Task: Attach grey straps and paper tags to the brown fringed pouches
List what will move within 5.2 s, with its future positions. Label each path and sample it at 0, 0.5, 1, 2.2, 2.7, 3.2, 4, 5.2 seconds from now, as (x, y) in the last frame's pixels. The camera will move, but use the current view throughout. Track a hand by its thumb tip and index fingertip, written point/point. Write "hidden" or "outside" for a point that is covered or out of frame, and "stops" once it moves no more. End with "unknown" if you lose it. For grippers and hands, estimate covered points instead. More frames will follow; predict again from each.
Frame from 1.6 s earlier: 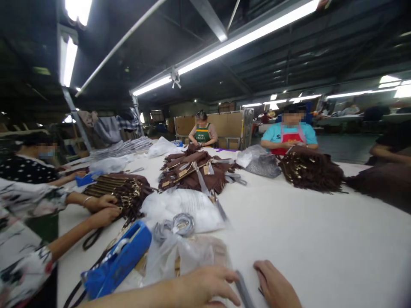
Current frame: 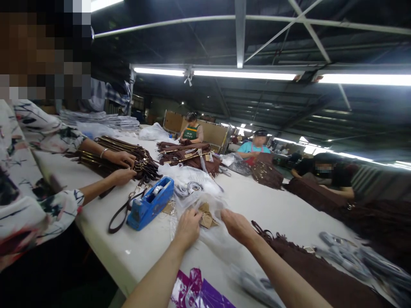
brown paper tag with string: hidden (207, 216) (247, 215) outside outside outside outside outside
translucent plastic bag of tags: (207, 218) (205, 218) (214, 221) (224, 217) stops
left hand: (196, 223)/(204, 216) (195, 226)/(205, 211) (201, 216)/(209, 214) (321, 286)/(320, 290) (343, 296)/(352, 302) (276, 268)/(287, 272) (269, 259)/(284, 271) (279, 255)/(284, 260)
right hand: (227, 219)/(222, 222) (215, 220)/(211, 223) (249, 211)/(249, 216) outside/(308, 284) outside/(343, 296) (322, 266)/(317, 272) (298, 271)/(296, 279) (304, 265)/(303, 276)

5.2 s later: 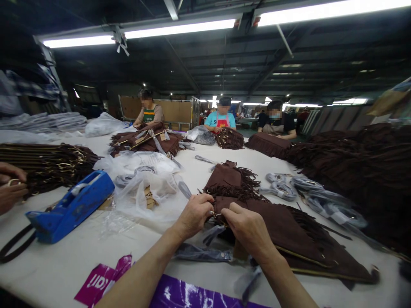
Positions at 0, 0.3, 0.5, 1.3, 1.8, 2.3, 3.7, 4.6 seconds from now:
brown paper tag with string: (240, 251) (240, 250) (238, 252) (235, 251) (236, 252) (227, 250) (210, 226) (211, 217)
left hand: (209, 211)/(214, 214) (209, 211)/(214, 214) (210, 211)/(214, 214) (204, 210)/(212, 204) (212, 220)/(213, 223) (208, 211)/(205, 212) (203, 207)/(202, 208) (206, 216)/(213, 212)
right hand: (228, 213)/(228, 222) (226, 212)/(225, 220) (221, 213)/(219, 218) (217, 214)/(220, 225) (218, 216)/(220, 227) (216, 216)/(213, 219) (226, 218)/(222, 213) (214, 211)/(215, 216)

